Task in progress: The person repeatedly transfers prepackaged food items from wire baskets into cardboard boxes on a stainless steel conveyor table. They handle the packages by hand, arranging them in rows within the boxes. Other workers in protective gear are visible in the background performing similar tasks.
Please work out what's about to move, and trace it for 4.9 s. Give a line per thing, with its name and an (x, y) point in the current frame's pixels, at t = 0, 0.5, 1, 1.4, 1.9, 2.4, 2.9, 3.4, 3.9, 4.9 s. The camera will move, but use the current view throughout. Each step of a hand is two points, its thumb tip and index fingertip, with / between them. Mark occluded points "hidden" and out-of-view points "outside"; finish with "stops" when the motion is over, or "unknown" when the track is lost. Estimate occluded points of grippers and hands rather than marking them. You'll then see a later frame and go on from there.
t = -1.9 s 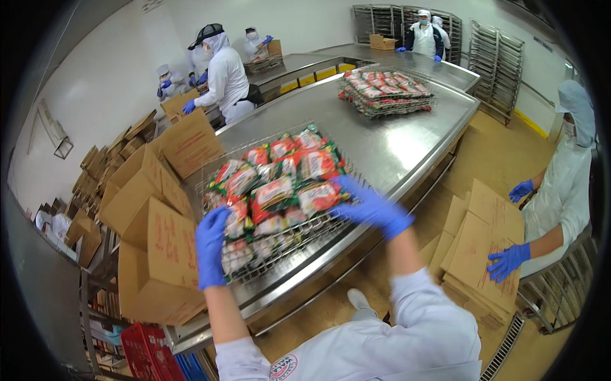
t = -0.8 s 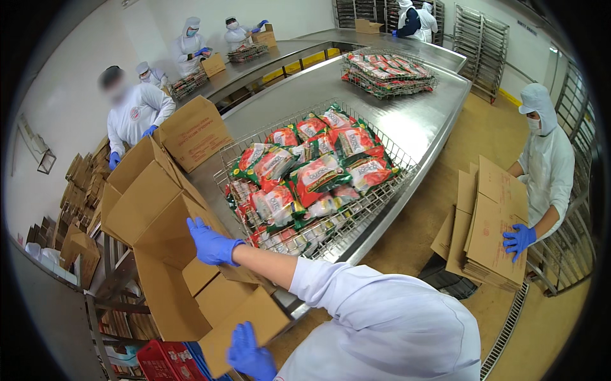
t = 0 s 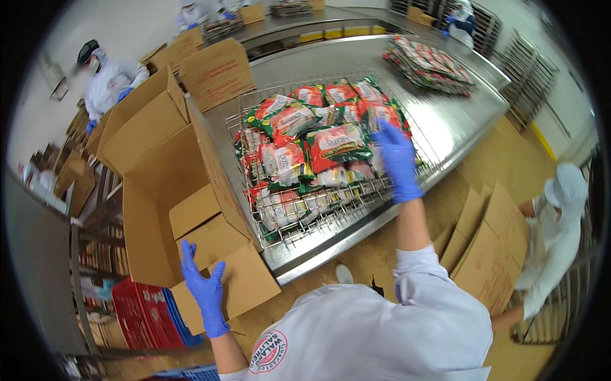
bunch of red and green tocino packets: (284, 163) (276, 164) (273, 180) (284, 137) (305, 143) (309, 137) (315, 137) (318, 141) (316, 136) (152, 189)
bunch of red and green tocino packets: (338, 145) (320, 153) (346, 150) (341, 156) (342, 163) (365, 145) (369, 150) (381, 164) (390, 159) (173, 117)
left hand: (227, 259)/(194, 241) (283, 163)/(242, 156) (276, 179)/(263, 179) (277, 135)/(267, 125) (303, 140)/(299, 137) (310, 141)/(295, 134) (326, 142)/(310, 133) (330, 141)/(311, 133) (327, 143)/(310, 132) (159, 185)/(146, 182)
right hand: (374, 138)/(375, 124) (327, 171)/(324, 128) (373, 140)/(375, 130) (366, 171)/(349, 135) (332, 162)/(345, 120) (372, 154)/(373, 141) (372, 159)/(371, 137) (389, 173)/(370, 146) (390, 169)/(368, 149) (155, 98)/(167, 88)

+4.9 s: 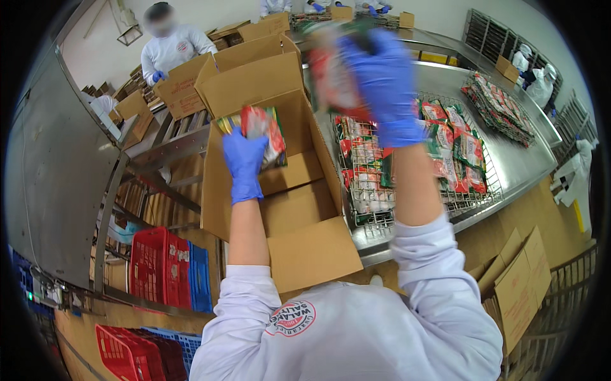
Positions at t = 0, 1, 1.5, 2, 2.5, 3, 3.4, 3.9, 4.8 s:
bunch of red and green tocino packets: (256, 136) (247, 180) (241, 180) (245, 182) (251, 182) (250, 182) (240, 178) stops
bunch of red and green tocino packets: (336, 71) (429, 152) (408, 150) (448, 141) (409, 113) (270, 172) (274, 172) (270, 173) (263, 176)
red and green tocino packet: hidden (403, 170) (403, 170) (403, 170) (403, 170) (403, 170) (403, 170) (403, 170) (378, 160)
bunch of red and green tocino packets: hidden hidden hidden (451, 171) (451, 171) (451, 171) (451, 171) (451, 171) (426, 165)
left hand: (262, 136)/(245, 129) (279, 189)/(280, 184) (272, 197)/(276, 186) (274, 196)/(278, 188) (286, 195)/(278, 178) (309, 200)/(308, 187) (295, 198)/(295, 187) (356, 129)/(360, 122) (397, 173)/(366, 149)
right hand: (341, 46)/(349, 44) (272, 127)/(274, 102) (406, 151)/(423, 148) (448, 139)/(454, 134) (402, 120)/(417, 106) (279, 159)/(283, 156) (254, 181)/(256, 154) (458, 172)/(476, 172) (417, 161)/(437, 146)

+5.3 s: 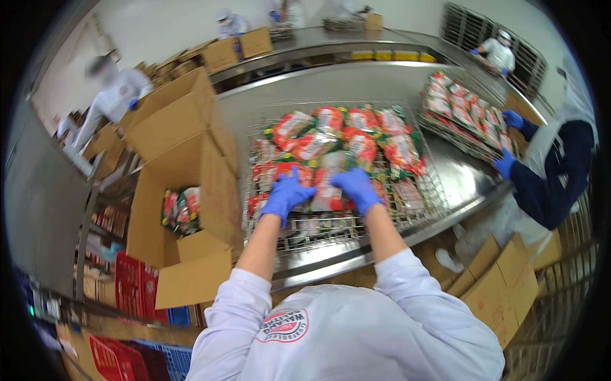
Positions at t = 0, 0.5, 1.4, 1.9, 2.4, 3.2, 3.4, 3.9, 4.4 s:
red and green tocino packet: (291, 179) (292, 191) (292, 191) (292, 191) (289, 179) (211, 190) stops
bunch of red and green tocino packets: (331, 181) (300, 148) (217, 195) (195, 200) stops
left hand: (314, 194)/(297, 173) (200, 197)/(205, 193) (231, 231)/(235, 230) (215, 222)/(200, 223) (215, 223)/(204, 222) (209, 231)/(200, 231) (192, 211)/(188, 213) (188, 234)/(176, 216) (196, 229)/(192, 203)
right hand: (331, 181)/(335, 183) (307, 143)/(317, 131) (214, 187)/(229, 173) (291, 160)/(323, 150) (284, 184)/(313, 153) (211, 197)/(211, 173) (303, 206)/(314, 192) (307, 205)/(313, 199) (308, 204)/(313, 200)

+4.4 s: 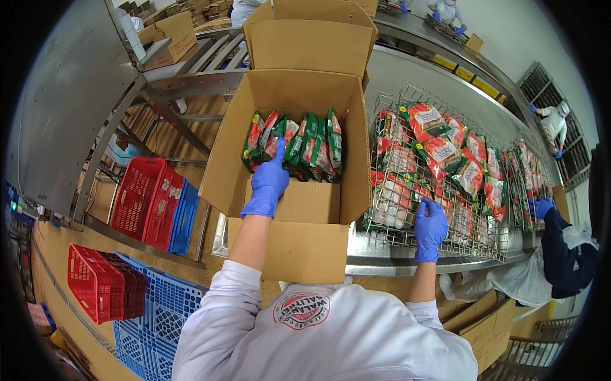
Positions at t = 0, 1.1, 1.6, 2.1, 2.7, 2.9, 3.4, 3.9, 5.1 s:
red and green tocino packet: (334, 141) (305, 140) (297, 141) (311, 139) hidden hidden hidden hidden hidden
bunch of red and green tocino packets: (469, 177) (463, 168) (483, 187) (475, 156) (333, 110) (338, 140) (331, 136) (335, 141) (335, 141)
bunch of red and green tocino packets: (439, 154) (439, 154) (439, 154) (439, 154) (439, 154) (439, 154) (439, 154) (439, 154) (429, 121)
left hand: (280, 173)/(286, 140) (320, 145)/(323, 129) (313, 143)/(312, 130) (333, 131)/(335, 128) (354, 170)/(353, 162) (359, 216)/(361, 206) (338, 182)/(339, 180) (360, 135)/(348, 149) (429, 120)/(424, 93)
right hand: (423, 203)/(426, 200) (457, 168)/(464, 176) (486, 189)/(488, 195) (467, 165)/(479, 161) (333, 108)/(339, 108) (336, 126)/(345, 123) (319, 124)/(345, 123) (448, 174)/(453, 163) (467, 149)/(489, 150)

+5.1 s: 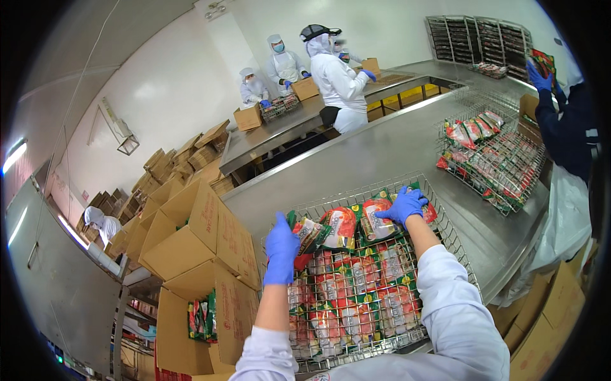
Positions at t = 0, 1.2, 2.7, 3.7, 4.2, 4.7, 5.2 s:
bunch of red and green tocino packets: (305, 236) (302, 226) (127, 322) (193, 344) (196, 348) stops
bunch of red and green tocino packets: (378, 219) (369, 214) (205, 260) (216, 343) (219, 349) stops
red and green tocino packet: (340, 228) (340, 228) (340, 228) (340, 228) (326, 239) (268, 245) (221, 340)
left hand: (302, 238)/(282, 217) (296, 232)/(289, 227) (147, 339)/(122, 330) (193, 358)/(187, 346) (193, 361)/(187, 353) (197, 359)/(192, 351) (198, 365)/(194, 357)
right hand: (377, 216)/(408, 187) (372, 210)/(384, 201) (209, 296)/(206, 279) (202, 363)/(211, 354) (337, 220)/(354, 222) (266, 232)/(287, 217) (214, 349)/(230, 328)

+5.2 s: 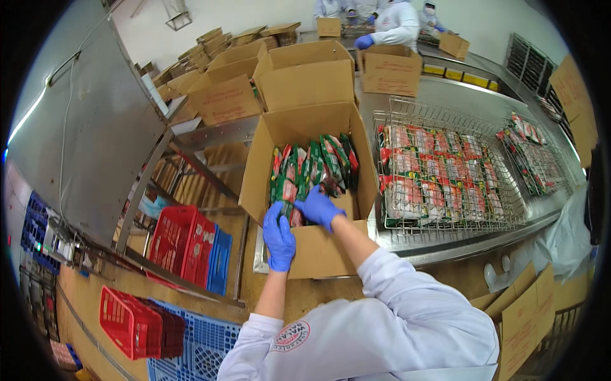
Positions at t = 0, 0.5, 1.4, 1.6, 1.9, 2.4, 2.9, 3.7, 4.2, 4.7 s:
wire tray: (444, 167) (444, 167) (470, 119) (469, 104) (467, 97) stops
red and green tocino packet: (305, 195) (340, 199) hidden hidden hidden hidden hidden hidden hidden hidden
bunch of red and green tocino packets: hidden hidden (397, 198) (397, 198) (396, 199) (411, 191) (410, 194) (420, 190) (426, 190) (407, 189)
bunch of red and green tocino packets: hidden hidden (492, 204) (492, 204) (492, 204) (491, 200) (484, 205) (469, 193) (466, 198) (465, 191)
left hand: (282, 217)/(278, 206) (331, 227)/(327, 208) (418, 115)/(409, 118) (413, 112)/(402, 111) (395, 198)/(368, 193) (419, 204)/(385, 181) (417, 205)/(385, 188) (424, 206)/(398, 184) (437, 197)/(401, 170) (406, 192)/(381, 166)
right hand: (294, 205)/(317, 185) (420, 200)/(422, 188) (492, 139)/(496, 141) (476, 124)/(481, 116) (483, 161)/(483, 152) (477, 205)/(489, 199) (474, 206)/(490, 203) (462, 201)/(464, 187) (461, 201)/(481, 182) (455, 206)/(459, 186)

